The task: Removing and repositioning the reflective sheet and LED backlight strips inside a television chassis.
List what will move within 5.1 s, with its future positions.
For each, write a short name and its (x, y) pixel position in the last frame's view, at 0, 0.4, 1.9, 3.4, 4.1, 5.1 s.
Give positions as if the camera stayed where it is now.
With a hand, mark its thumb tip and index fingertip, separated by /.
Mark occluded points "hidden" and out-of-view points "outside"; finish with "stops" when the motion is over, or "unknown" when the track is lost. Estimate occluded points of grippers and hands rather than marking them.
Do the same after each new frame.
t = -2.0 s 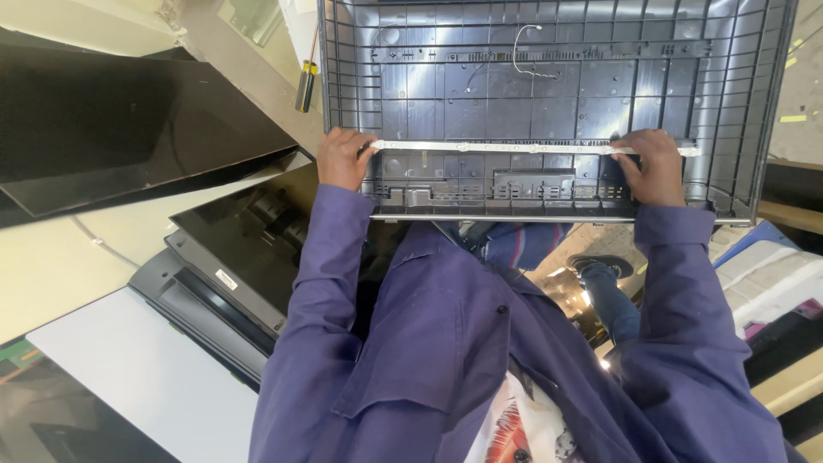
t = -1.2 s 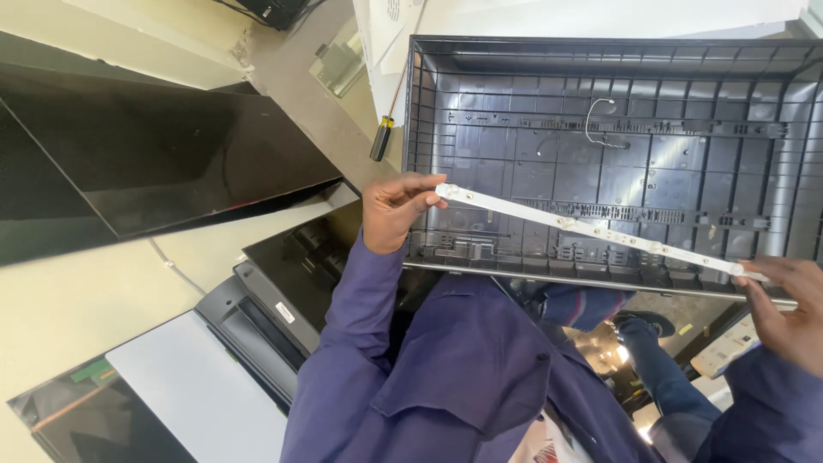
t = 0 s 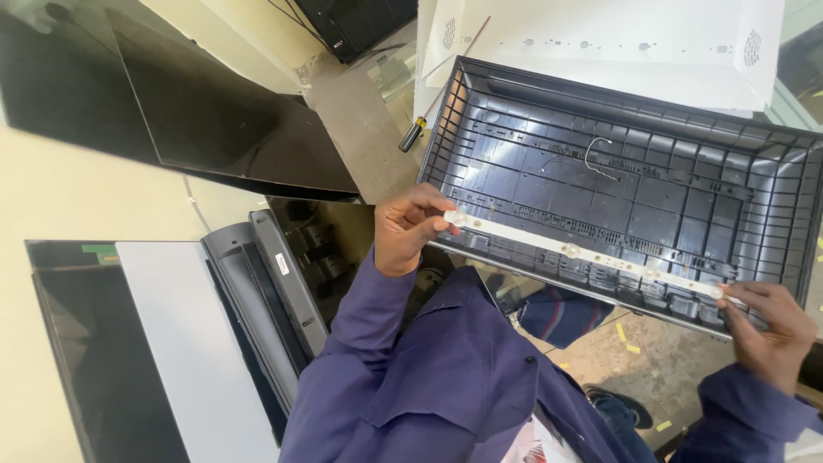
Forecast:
white LED backlight strip: (589, 255) (515, 214) (506, 255) (439, 212) (449, 221) (406, 216)
left hand: (447, 222)/(451, 208) (457, 204)/(465, 175) (467, 247)/(468, 229) (358, 187)/(359, 173) (368, 186)/(371, 186) (357, 187)/(364, 185)
right hand: (718, 295)/(729, 284) (643, 286)/(651, 273) (652, 313)/(670, 300) (670, 349)/(680, 326) (703, 337)/(673, 322) (564, 304)/(559, 300)

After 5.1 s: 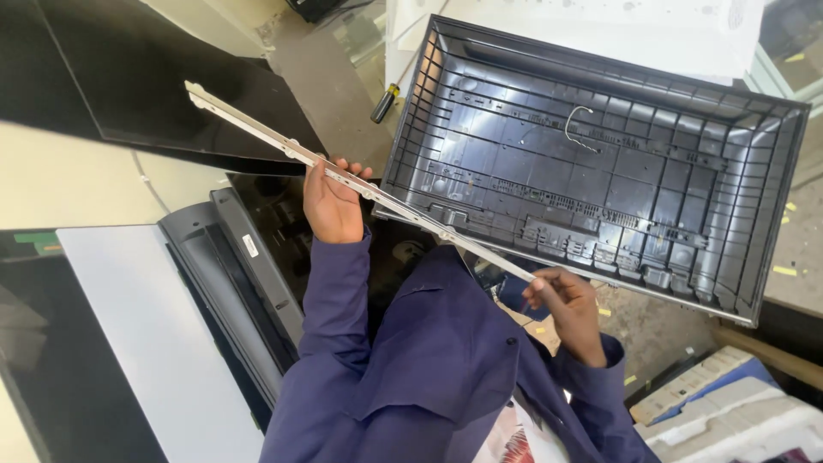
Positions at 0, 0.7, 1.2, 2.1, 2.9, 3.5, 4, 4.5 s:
white LED backlight strip: (373, 194) (194, 168) (336, 189) (420, 167) outside outside hidden hidden
left hand: (318, 163)/(326, 160) (206, 176)/(231, 189) (285, 146)/(301, 163) (352, 152)/(353, 124) outside outside outside (399, 61)/(397, 50)
right hand: (536, 280)/(531, 276) (481, 284)/(479, 265) (467, 284)/(448, 265) (589, 234)/(586, 237) (603, 205)/(631, 179) unknown

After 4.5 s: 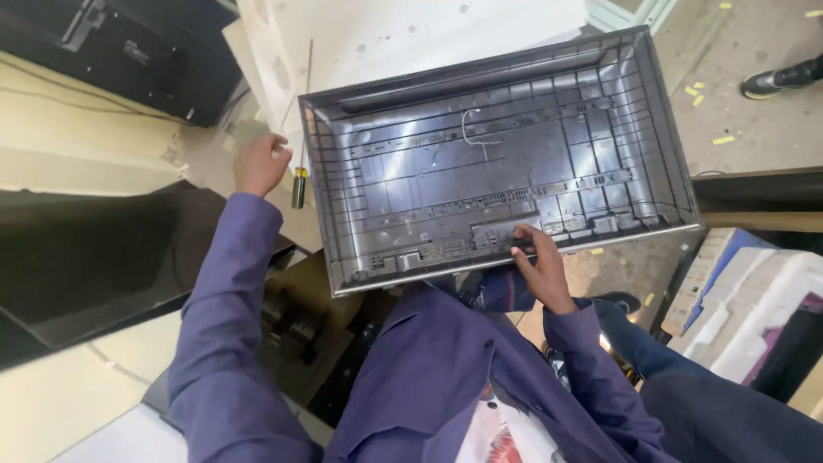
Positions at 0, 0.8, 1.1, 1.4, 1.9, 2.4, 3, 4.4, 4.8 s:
screwdriver with black and yellow handle: (301, 165) (301, 165) (301, 165) (302, 168) (298, 176) (286, 210) (299, 196) (304, 188) hidden
white perforated reflective sheet: (411, 28) (411, 28) (411, 28) (411, 28) (411, 28) (411, 28) (411, 28) outside outside
left hand: (292, 155)/(286, 146) (272, 95)/(265, 93) (295, 135)/(287, 150) (311, 172)/(293, 175) (307, 182)/(292, 186) (294, 210)/(286, 220) (309, 197)/(302, 208) (262, 54)/(256, 69) (249, 25)/(254, 20)
right hand: (514, 252)/(518, 228) (479, 241)/(479, 227) (479, 236)/(478, 223) (476, 235)/(473, 219) (480, 252)/(476, 236) (472, 257)/(466, 240) (474, 254)/(469, 238) (478, 239)/(475, 224) (477, 235)/(474, 222)

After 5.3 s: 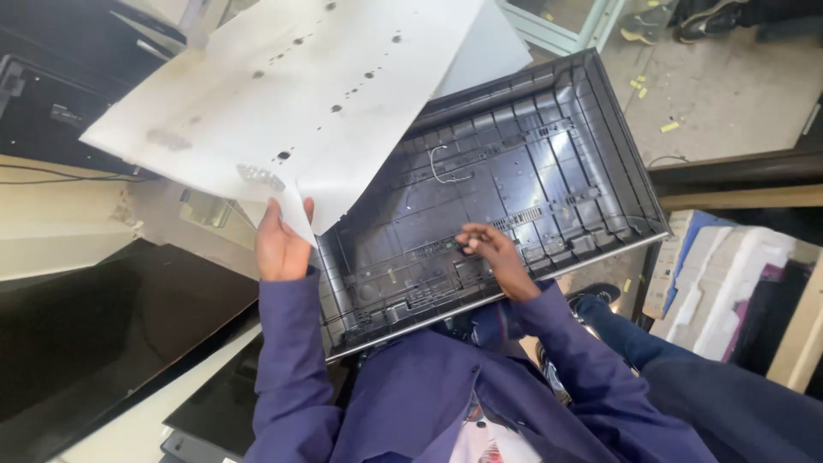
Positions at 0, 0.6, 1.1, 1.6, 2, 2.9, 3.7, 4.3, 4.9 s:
white perforated reflective sheet: (302, 90) (390, 287) (517, 284) (538, 300) (490, 240) (485, 239) (468, 247) (468, 250) (472, 254)
left hand: (270, 196)/(281, 184) (299, 378)/(316, 367) (308, 388)/(305, 357) (317, 318)/(309, 323) (317, 318)/(305, 319) (322, 319)/(313, 318) (307, 317)/(306, 318) (302, 329)/(304, 332) (301, 332)/(301, 334)
right hand: (470, 242)/(463, 227) (453, 163)/(442, 154) (558, 255)/(556, 233) (551, 293)/(540, 300) (633, 200)/(641, 197) (620, 182)/(630, 189) (638, 190)/(645, 190) (652, 194)/(659, 196) (681, 194)/(687, 199)

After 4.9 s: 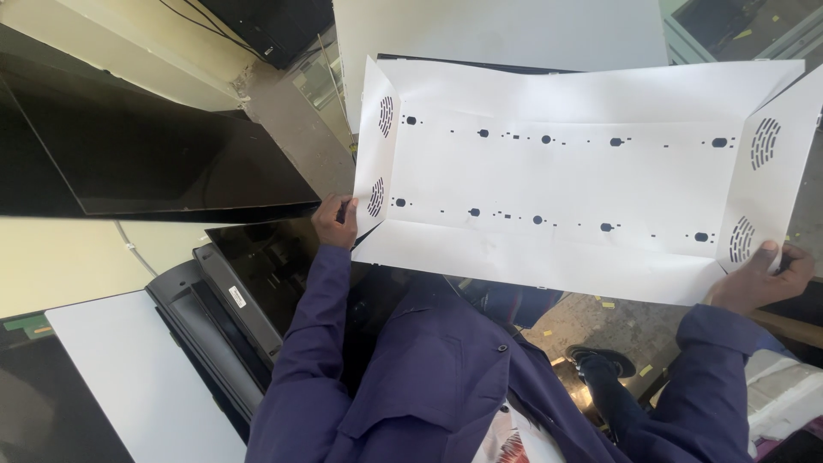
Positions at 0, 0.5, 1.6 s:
left hand: (354, 198)/(352, 203) (363, 196)/(361, 200) (364, 247)/(360, 241)
right hand: (776, 238)/(779, 250) (740, 231)/(745, 235) unknown

